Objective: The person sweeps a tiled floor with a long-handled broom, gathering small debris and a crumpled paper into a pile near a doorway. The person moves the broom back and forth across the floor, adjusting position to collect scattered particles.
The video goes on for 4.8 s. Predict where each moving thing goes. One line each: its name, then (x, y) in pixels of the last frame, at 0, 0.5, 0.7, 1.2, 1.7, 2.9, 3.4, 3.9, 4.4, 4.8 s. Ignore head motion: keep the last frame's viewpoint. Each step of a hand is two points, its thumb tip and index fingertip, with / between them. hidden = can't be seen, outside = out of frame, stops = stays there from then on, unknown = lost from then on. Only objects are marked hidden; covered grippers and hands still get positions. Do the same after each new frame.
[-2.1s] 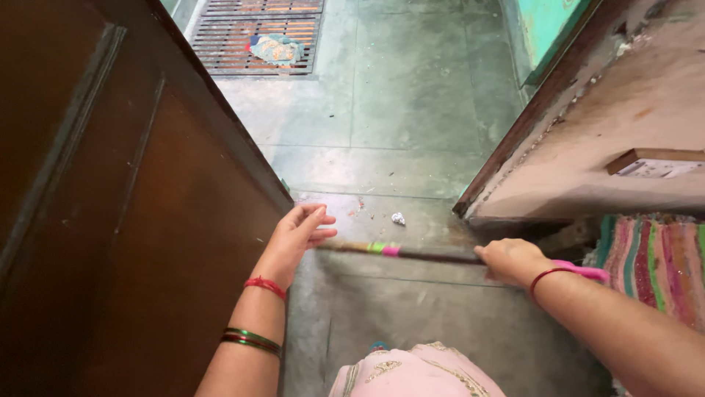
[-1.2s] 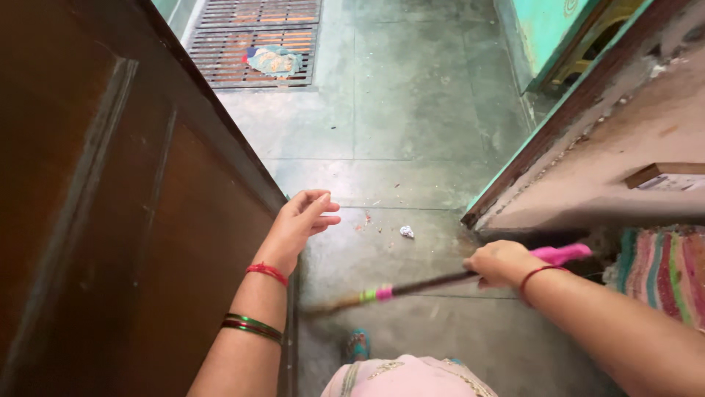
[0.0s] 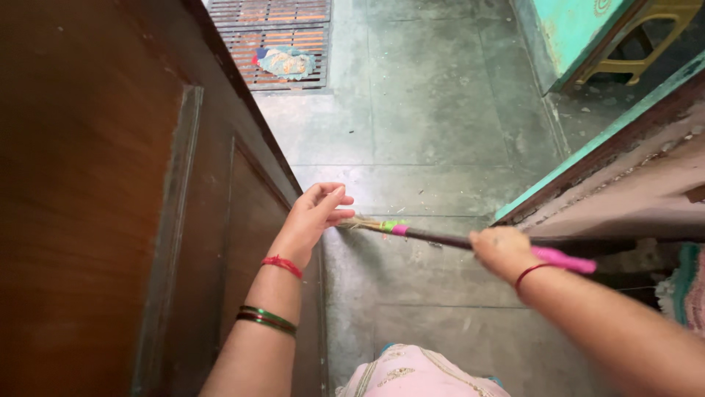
grass broom with pink and black handle: (435, 237) (401, 218) (412, 213) (419, 217) (416, 234) (444, 249) (462, 261) (499, 279) (471, 279) (475, 262)
left hand: (338, 189)/(344, 190) (343, 184)/(349, 184) (340, 187)/(345, 187) (338, 186)/(344, 185) (334, 186)/(341, 185) (363, 189)/(368, 189) (385, 198)/(388, 197) (416, 210)/(417, 209) (417, 209)/(418, 208) (397, 209)/(399, 208)
right hand: (474, 243)/(481, 251) (438, 220)/(437, 222) (445, 208)/(446, 211) (456, 220)/(456, 222) (442, 250)/(447, 242) (481, 284)/(486, 272) (498, 296)/(504, 283) (550, 309)/(552, 295) (518, 308)/(521, 296) (507, 299)/(515, 288)

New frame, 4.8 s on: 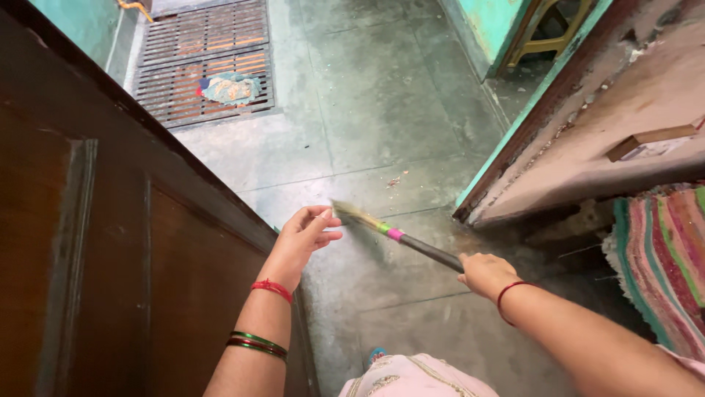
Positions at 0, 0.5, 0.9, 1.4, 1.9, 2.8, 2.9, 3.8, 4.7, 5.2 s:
grass broom with pink and black handle: (426, 249) (423, 256) (456, 239) (538, 242) (526, 263) (519, 258) (517, 261) (506, 245) (422, 242) (417, 248)
crumpled white paper ball: (402, 237) (402, 237) (402, 237) (402, 237) (402, 237) (445, 132) (452, 123) (454, 109) stops
left hand: (327, 212)/(332, 211) (324, 215)/(330, 215) (368, 201)/(374, 201) (426, 202)/(429, 202) (447, 210)/(445, 210) (455, 211)/(451, 211) (453, 210)/(447, 210) (429, 212)/(426, 212) (343, 188)/(350, 189) (330, 187)/(337, 189)
right hand: (460, 279)/(466, 267) (453, 281)/(461, 270) (503, 270)/(513, 259) (583, 282)/(595, 272) (590, 279)/(584, 258) (576, 269)/(569, 251) (572, 269)/(565, 253) (548, 268)/(551, 256) (459, 269)/(471, 259) (443, 269)/(462, 264)

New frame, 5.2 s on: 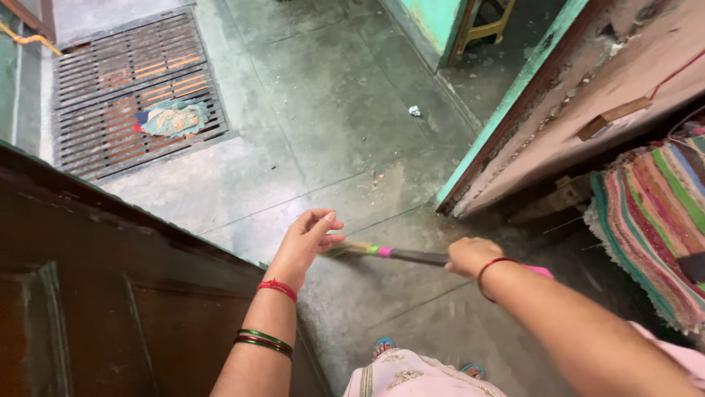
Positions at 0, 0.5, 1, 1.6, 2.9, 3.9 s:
grass broom with pink and black handle: (416, 256) (455, 257) (469, 243) (434, 228) (513, 250) (522, 230)
left hand: (328, 216)/(333, 216) (359, 212)/(363, 210) (369, 206)/(372, 206) (441, 239)/(433, 244) (451, 230)/(449, 235) (408, 241)/(408, 244)
right hand: (447, 272)/(462, 262) (496, 275)/(505, 266) (511, 262)/(520, 260) (457, 264)/(457, 255) (510, 262)/(511, 267) (510, 242)/(511, 246)

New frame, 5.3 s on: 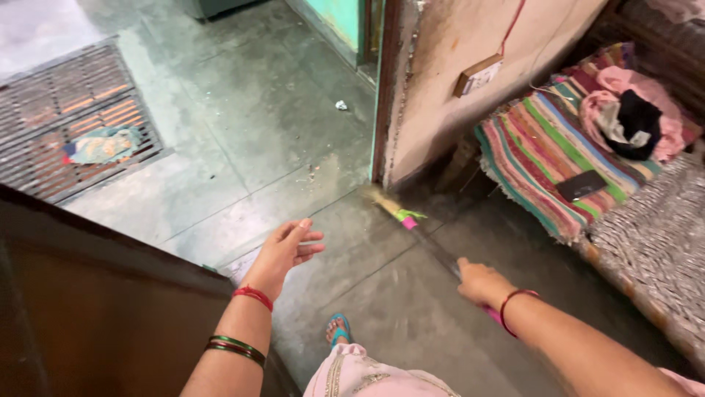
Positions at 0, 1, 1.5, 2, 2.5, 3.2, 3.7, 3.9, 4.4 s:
grass broom with pink and black handle: (434, 249) (428, 241) (381, 228) (362, 205) (346, 192) (256, 202) (258, 233) (259, 244) (227, 204)
left hand: (304, 223)/(311, 225) (314, 211)/(322, 215) (312, 210)/(320, 214) (284, 211)/(293, 216) (326, 198)/(328, 211) (220, 221)/(225, 216) (216, 236)/(216, 232) (219, 244)/(219, 246) (201, 226)/(195, 218)
right hand: (464, 287)/(463, 268) (453, 279)/(450, 258) (397, 250)/(400, 245) (363, 220)/(365, 226) (355, 223)/(358, 218) (350, 201)/(354, 202) (358, 202)/(362, 206) (359, 201)/(363, 206) (362, 197)/(365, 201)

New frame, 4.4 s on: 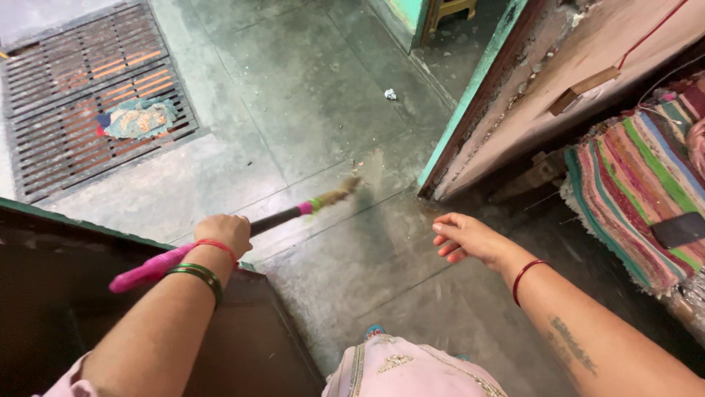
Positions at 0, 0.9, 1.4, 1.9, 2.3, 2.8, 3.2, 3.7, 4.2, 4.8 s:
grass broom with pink and black handle: (275, 219) (312, 231) (308, 251) (337, 257) (322, 227) (374, 257) (354, 225) (425, 254) (444, 245) (373, 201)
left hand: (248, 246)/(241, 235) (279, 243)/(273, 232) (276, 254)/(275, 255) (304, 261)/(300, 253) (292, 237)/(290, 237) (344, 269)/(335, 259) (334, 250)/(321, 246) (396, 274)/(383, 262) (420, 254)/(414, 253) (366, 233)/(347, 231)
right hand: (436, 227)/(434, 227) (439, 226)/(436, 229) (447, 224)/(444, 229) (443, 217)/(440, 222) (464, 206)/(460, 212) (488, 177)/(480, 183) (494, 172)/(486, 181) (521, 170)/(512, 179) (549, 171)/(539, 180) (490, 169)/(481, 178)

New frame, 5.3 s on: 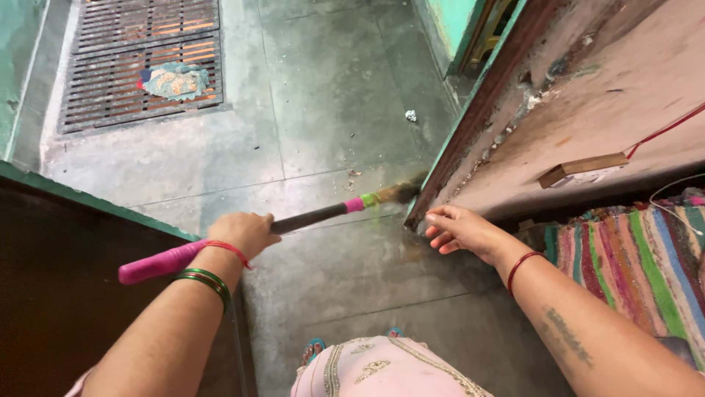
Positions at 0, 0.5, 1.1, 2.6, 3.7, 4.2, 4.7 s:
grass broom with pink and black handle: (312, 217) (280, 265) (285, 230) (330, 202) (357, 243) (344, 238) (311, 244)
left hand: (276, 240)/(263, 230) (242, 275)/(233, 260) (265, 253)/(254, 246) (341, 240)/(338, 241) (270, 229)/(273, 223) (201, 207)/(206, 201) (176, 200)/(184, 195)
right hand: (429, 216)/(426, 221) (428, 216)/(425, 221) (431, 214)/(426, 218) (381, 213)/(381, 233) (399, 243)/(398, 236) (380, 265)/(385, 251) (343, 260)/(344, 257)

